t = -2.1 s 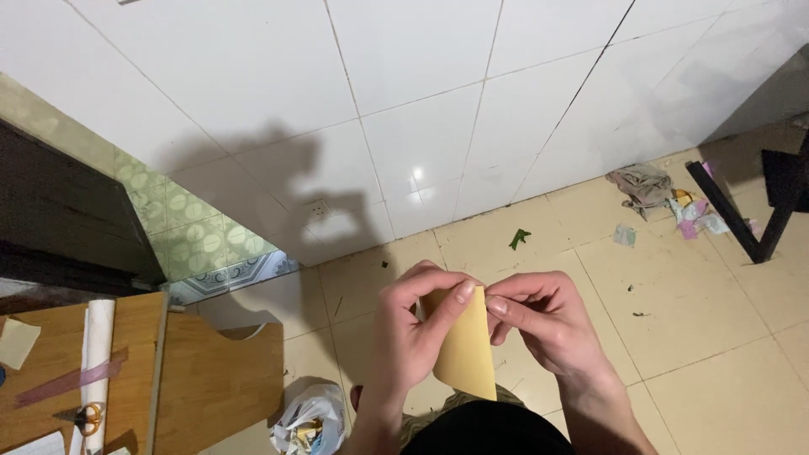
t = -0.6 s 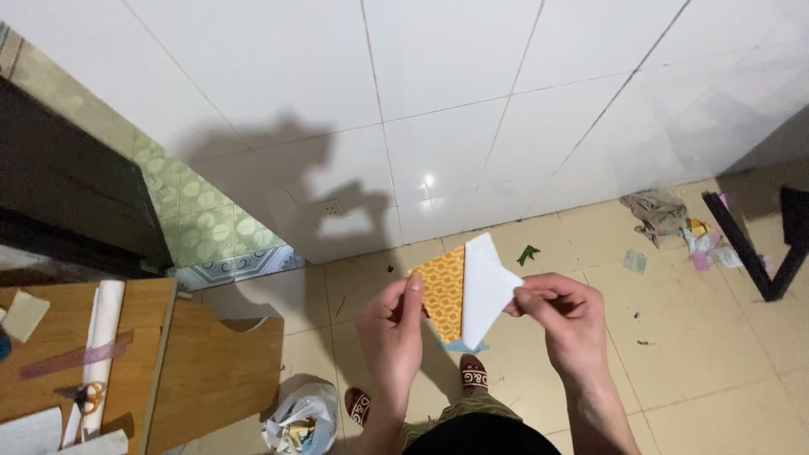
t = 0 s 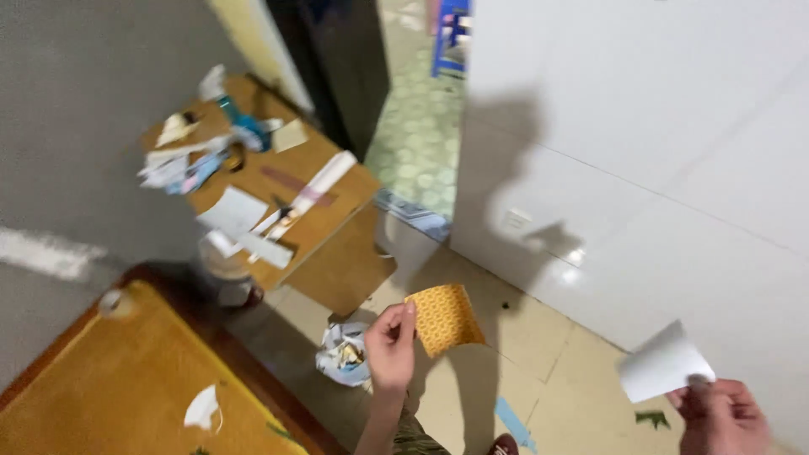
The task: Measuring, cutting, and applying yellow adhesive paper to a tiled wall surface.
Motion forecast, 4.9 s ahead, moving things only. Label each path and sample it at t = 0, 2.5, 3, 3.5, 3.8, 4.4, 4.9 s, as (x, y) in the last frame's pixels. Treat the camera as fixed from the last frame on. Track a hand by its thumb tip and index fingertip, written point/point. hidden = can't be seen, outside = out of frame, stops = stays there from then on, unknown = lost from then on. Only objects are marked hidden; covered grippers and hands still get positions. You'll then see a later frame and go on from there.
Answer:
yellow adhesive paper piece: (445, 318) hidden hidden outside outside outside outside
right hand: (698, 379)/(705, 389) (340, 353)/(350, 368) unknown

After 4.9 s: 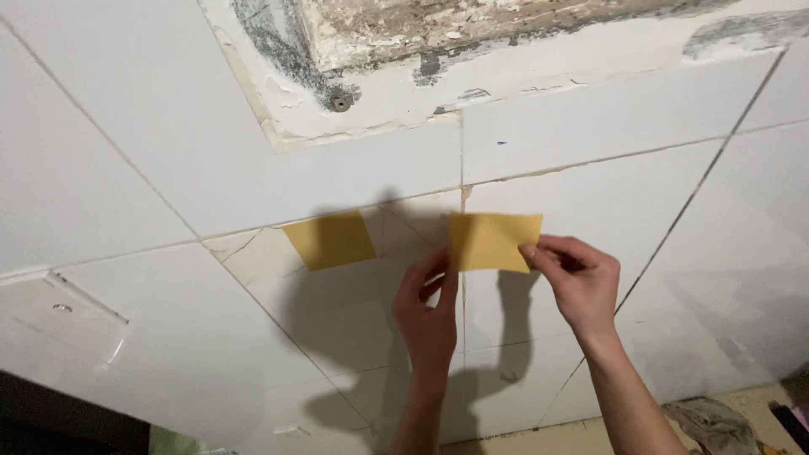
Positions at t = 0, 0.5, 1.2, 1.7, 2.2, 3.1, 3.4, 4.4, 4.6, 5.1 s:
yellow adhesive paper piece: (496, 241) (486, 217) (481, 215) (480, 214) (482, 218) (483, 217) (482, 215) (482, 228) (485, 229) (487, 234)
left hand: (453, 270)/(448, 253) (441, 275)/(438, 264) (437, 242)/(434, 226) (454, 229)/(451, 208) (453, 230)/(453, 210) (454, 229)/(456, 208) (458, 228)/(454, 204) (451, 230)/(457, 206) (450, 228)/(458, 206) (433, 227)/(446, 204)
right hand: (525, 252)/(530, 246) (517, 223)/(525, 214) (509, 221)/(518, 210) (508, 220)/(517, 210) (510, 223)/(516, 214) (509, 222)/(516, 213) (508, 220)/(516, 212) (504, 244)/(509, 239) (505, 248)/(511, 243) (510, 254)/(514, 253)

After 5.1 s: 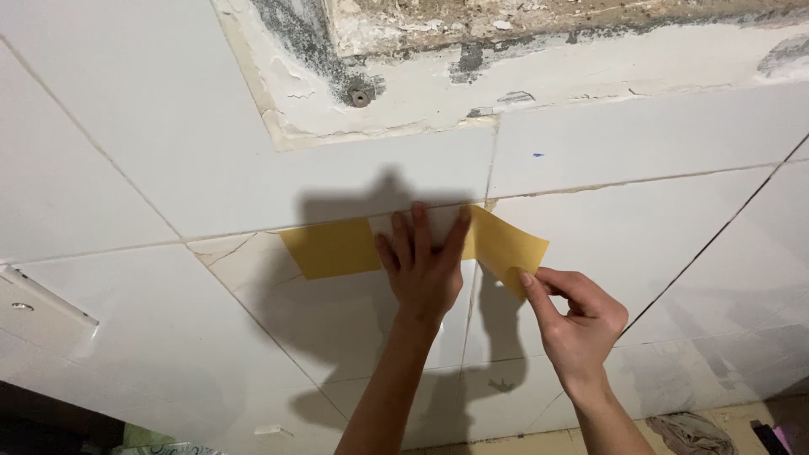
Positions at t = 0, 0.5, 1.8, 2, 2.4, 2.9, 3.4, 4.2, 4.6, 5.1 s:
yellow adhesive paper piece: (503, 249) (509, 231) (514, 279) (531, 321) (520, 268) (503, 234) stops
left hand: (443, 236)/(460, 212) (480, 253)/(481, 222) (482, 330)/(506, 341) (466, 328)/(496, 328) (488, 287)/(476, 276) (424, 242)/(426, 237) (454, 250)/(456, 228) (462, 248)/(468, 230) stops
right hand: (528, 273)/(533, 272) (532, 236)/(542, 229) (539, 298)/(543, 302) (568, 328)/(577, 328) (550, 281)/(562, 269) (535, 239)/(540, 230) stops

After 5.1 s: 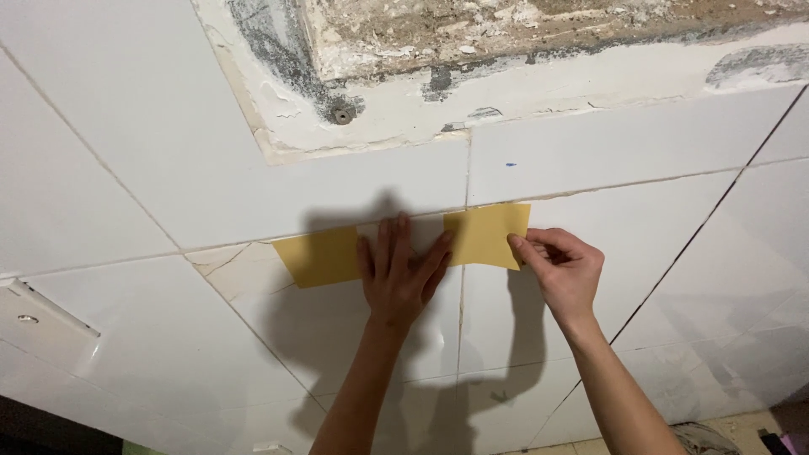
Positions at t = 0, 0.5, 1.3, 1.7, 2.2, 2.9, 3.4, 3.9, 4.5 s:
yellow adhesive paper piece: (485, 235) (486, 237) (496, 278) (484, 246) (487, 240) (487, 235) (487, 235) (486, 231) (489, 227)
left hand: (450, 254)/(454, 236) (447, 253)/(453, 236) (434, 256)/(438, 236) (439, 258)/(446, 238) (438, 258)/(448, 239) (470, 260)/(477, 232) (463, 245)/(472, 223) (461, 242)/(470, 222) (476, 251)/(471, 222)
right hand: (513, 241)/(520, 235) (515, 241)/(519, 238) (533, 290)/(542, 299) (516, 254)/(522, 254) (520, 246)/(526, 243) (517, 244)/(524, 240) (518, 245)/(523, 242) (516, 242)/(521, 238) (517, 234)/(531, 236)

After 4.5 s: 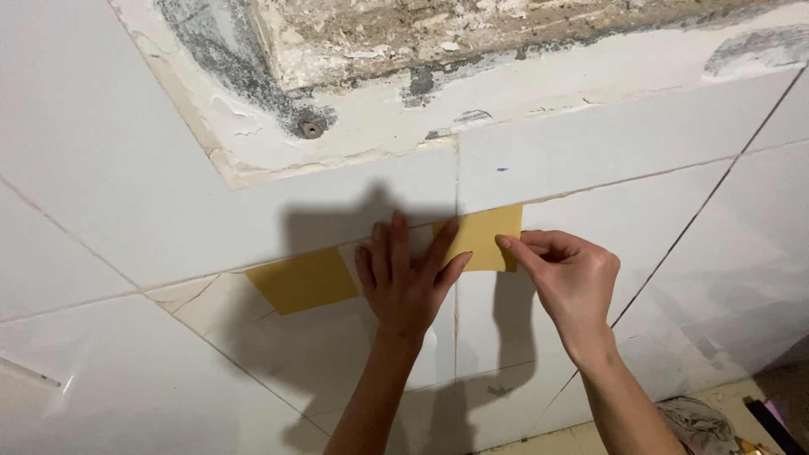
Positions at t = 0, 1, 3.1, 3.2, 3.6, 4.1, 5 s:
left hand: (466, 256)/(458, 228) (456, 308)/(458, 273) unknown
right hand: (507, 237)/(522, 238) (449, 305)/(484, 245) (446, 317)/(484, 268) (460, 301)/(485, 258) (489, 281)/(497, 244) (468, 284)/(476, 243) (432, 295)/(438, 247)

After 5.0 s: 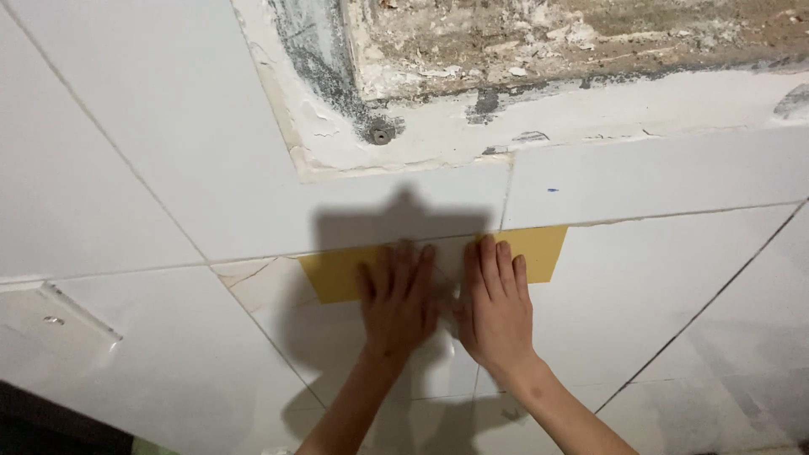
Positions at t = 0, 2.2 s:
left hand: (433, 299)/(425, 259) outside
right hand: (462, 306)/(474, 260) outside

